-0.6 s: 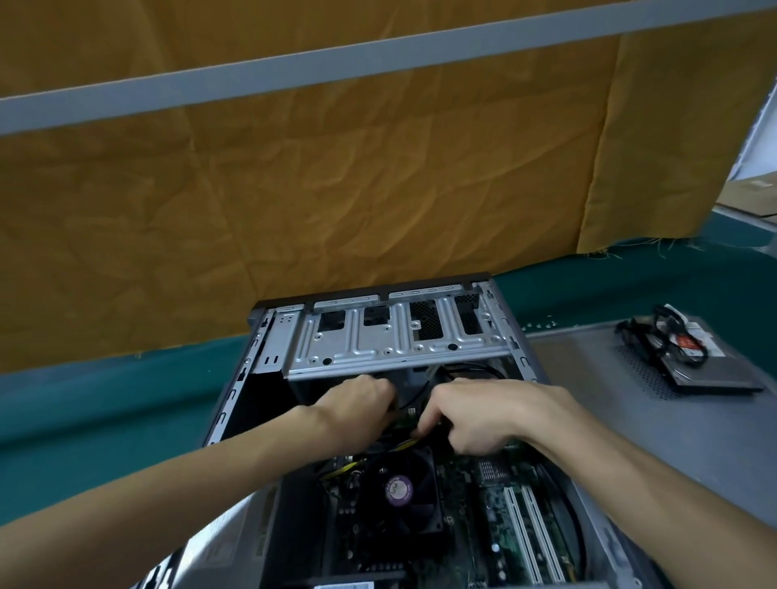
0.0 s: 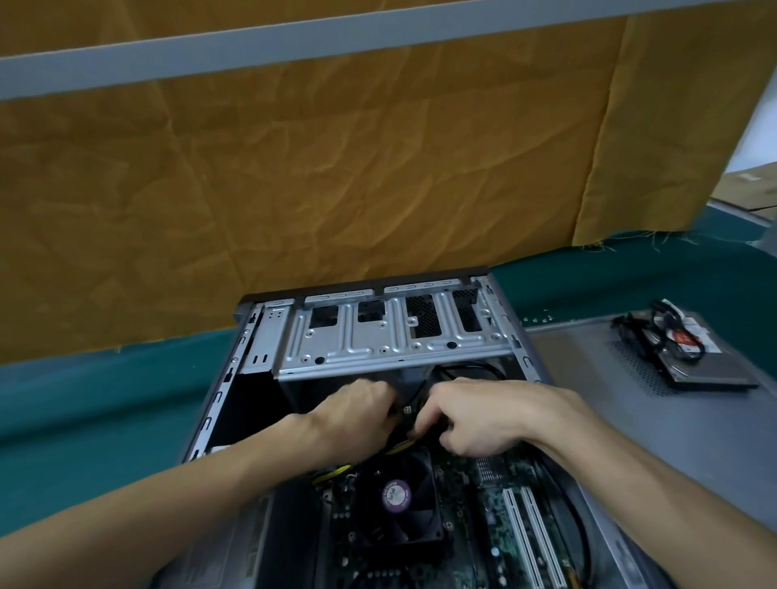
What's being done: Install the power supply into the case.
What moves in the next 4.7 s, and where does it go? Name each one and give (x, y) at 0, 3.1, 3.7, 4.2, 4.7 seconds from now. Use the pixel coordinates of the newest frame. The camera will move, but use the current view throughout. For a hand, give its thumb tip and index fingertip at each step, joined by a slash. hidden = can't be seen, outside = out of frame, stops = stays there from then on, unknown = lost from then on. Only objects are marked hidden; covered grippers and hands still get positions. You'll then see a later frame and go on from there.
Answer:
yellow and black power cable bundle: (391, 448) hidden hidden hidden (400, 423)
right hand: (450, 428)/(402, 429) (441, 338)/(426, 341) (437, 317)/(420, 311) (436, 319)/(420, 314) (437, 321)/(422, 319)

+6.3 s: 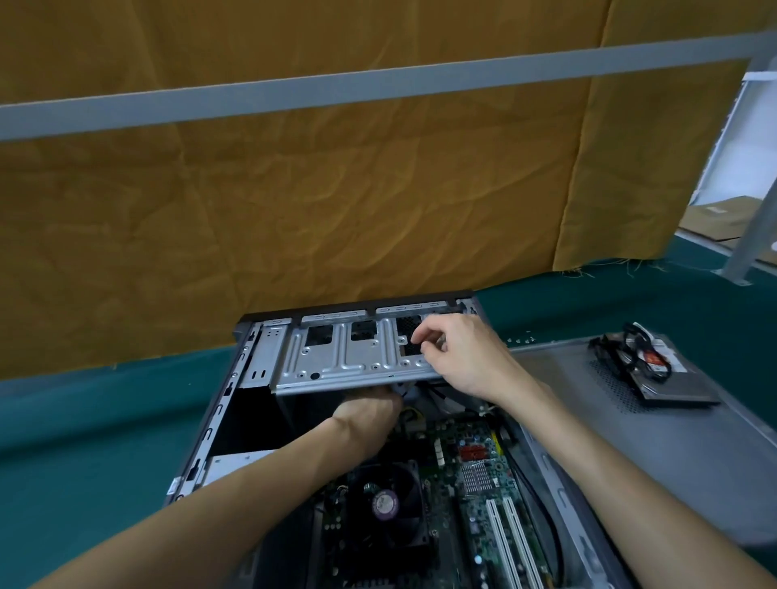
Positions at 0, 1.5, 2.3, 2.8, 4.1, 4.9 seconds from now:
gray and white screwdriver: hidden (581, 327) (551, 391) stops
small metal screw: hidden hidden hidden hidden (516, 322) (527, 356)
left hand: (374, 402)/(391, 367) (466, 342)/(468, 336) (466, 344)/(465, 346) (467, 342)/(466, 347) (470, 342)/(469, 353) (468, 345)/(465, 354)
right hand: (425, 341)/(410, 340) (557, 341)/(567, 343) (521, 371)/(532, 367) (533, 340)/(531, 335) (522, 321)/(518, 318) (540, 360)/(527, 358)

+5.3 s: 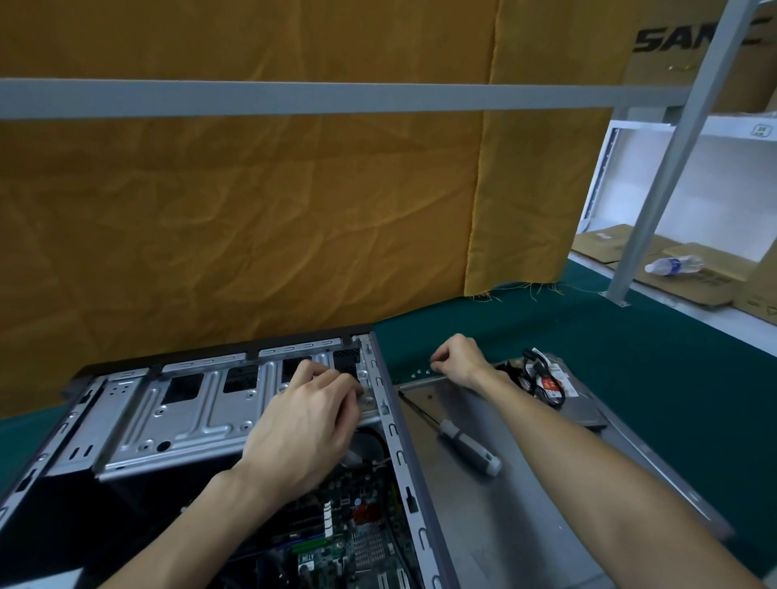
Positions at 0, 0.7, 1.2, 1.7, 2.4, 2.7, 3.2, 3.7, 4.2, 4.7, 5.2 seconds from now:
gray and white screwdriver: (452, 431) (452, 431) (452, 431) (452, 431) (452, 431) (452, 431) (452, 431) (452, 431) (452, 431) (453, 440) (478, 403)
small metal screw: hidden hidden hidden hidden hidden hidden (455, 382) (437, 375) (386, 356) (369, 373) (370, 379)
left hand: (354, 390)/(358, 399) (356, 390)/(358, 399) (357, 389)/(359, 398) (357, 390)/(360, 398) (355, 389)/(357, 401) (356, 390)/(358, 400) (356, 390)/(358, 397) (360, 387)/(364, 385) (381, 361)/(386, 349) (367, 382)/(371, 366) (363, 385)/(373, 377)
right hand: (436, 364)/(433, 362) (428, 365)/(438, 367) (459, 374)/(454, 379) (453, 372)/(464, 364) (459, 370)/(462, 359) (463, 367)/(457, 360) (456, 389)/(452, 380) (439, 379)/(438, 367) (391, 359)/(396, 344) (455, 434)/(459, 425) (459, 398)/(465, 406)

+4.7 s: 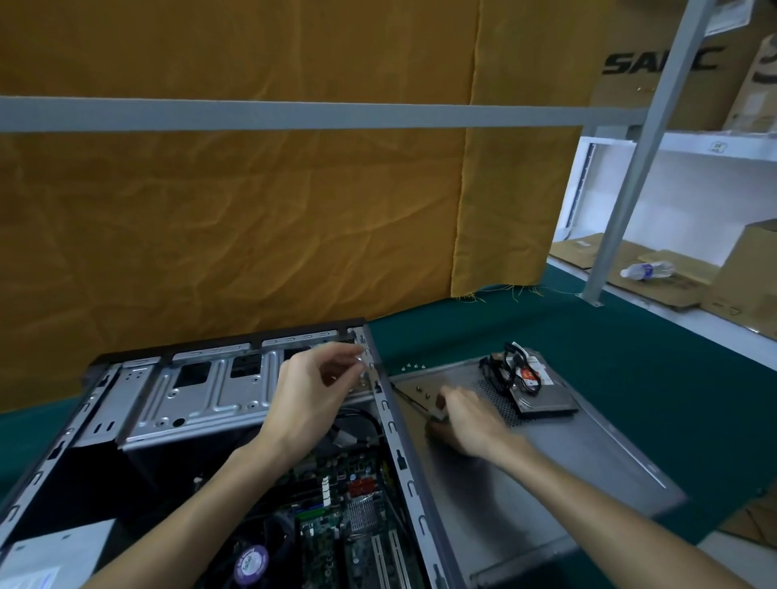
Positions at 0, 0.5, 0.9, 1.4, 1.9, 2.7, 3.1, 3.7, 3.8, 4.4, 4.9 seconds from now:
gray and white screwdriver: (439, 424) (461, 390) (445, 385) (437, 375) (354, 571) outside outside outside outside outside outside
small metal screw: (363, 357) (364, 363) (362, 366) (384, 342) (280, 465) (135, 578) outside outside outside outside outside
small metal screw: (427, 395) (427, 395) (428, 396) (394, 343) hidden hidden hidden outside stops
left hand: (361, 365)/(365, 351) (358, 368)/(367, 360) (356, 370)/(365, 363) (377, 351)/(382, 334) (225, 514)/(237, 501) outside outside outside outside outside outside
right hand: (441, 418)/(445, 411) (445, 386)/(450, 394) (435, 393)/(439, 397) (392, 353)/(390, 349) (267, 542)/(293, 512) outside/(275, 550) outside outside outside outside outside

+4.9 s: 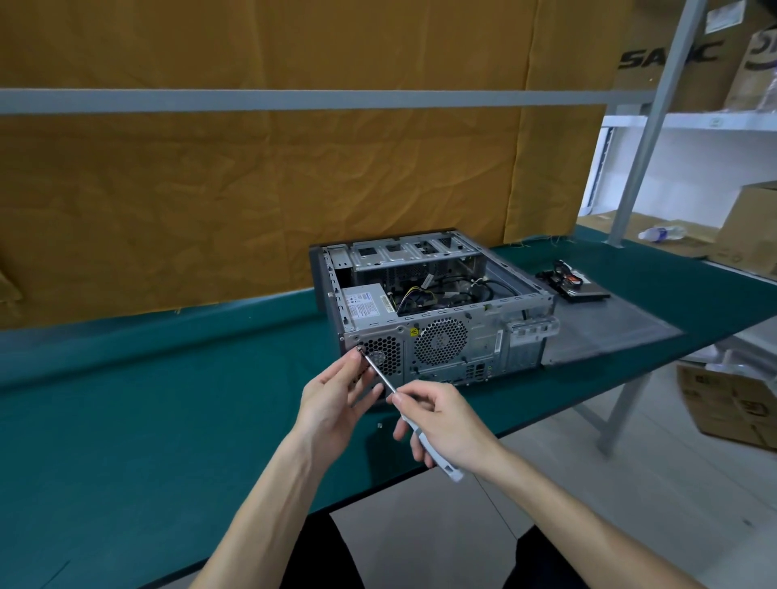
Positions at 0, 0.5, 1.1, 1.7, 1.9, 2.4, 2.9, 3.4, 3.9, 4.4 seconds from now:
gray and white screwdriver: (410, 419) (398, 414) (386, 411) (373, 391) (375, 387) (368, 399) (369, 395) (375, 398) (372, 400) (375, 394)
left hand: (362, 356)/(369, 351) (369, 347)/(371, 350) (365, 346)/(366, 352) (363, 342)/(372, 348) (364, 346)/(380, 347) (365, 351)/(383, 353) (366, 353)/(386, 359) (372, 355)/(391, 359) (377, 353)/(387, 360) (370, 345)/(384, 346)
right hand: (395, 395)/(387, 404) (382, 385)/(377, 401) (367, 382)/(366, 400) (363, 369)/(349, 391) (365, 365)/(351, 383) (352, 372)/(344, 397) (354, 365)/(344, 395) (363, 375)/(356, 407) (353, 378)/(352, 403) (357, 370)/(352, 399)

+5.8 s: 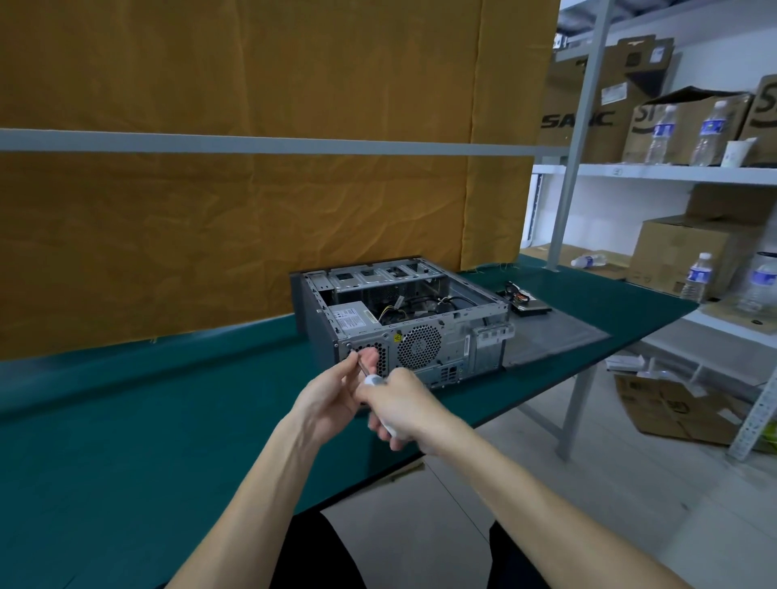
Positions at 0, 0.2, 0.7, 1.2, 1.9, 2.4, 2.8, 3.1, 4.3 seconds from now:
gray and white screwdriver: (374, 383) (369, 384) (370, 384) (373, 383) (406, 439) (397, 452) (394, 452) (399, 452) (372, 456)
left hand: (360, 354)/(378, 354) (358, 352)/(374, 357) (357, 354)/(378, 360) (378, 418)/(378, 415) (345, 403)/(348, 401) (335, 407)/(345, 406) (335, 404)/(343, 408) (338, 402)/(347, 414) (347, 411)/(356, 419)
right hand: (364, 389)/(370, 402) (365, 388)/(368, 399) (362, 378)/(357, 389) (364, 375)/(353, 389) (391, 438)/(389, 442) (384, 453)/(382, 456) (380, 453)/(378, 456) (384, 453)/(386, 454) (361, 435)/(360, 455)

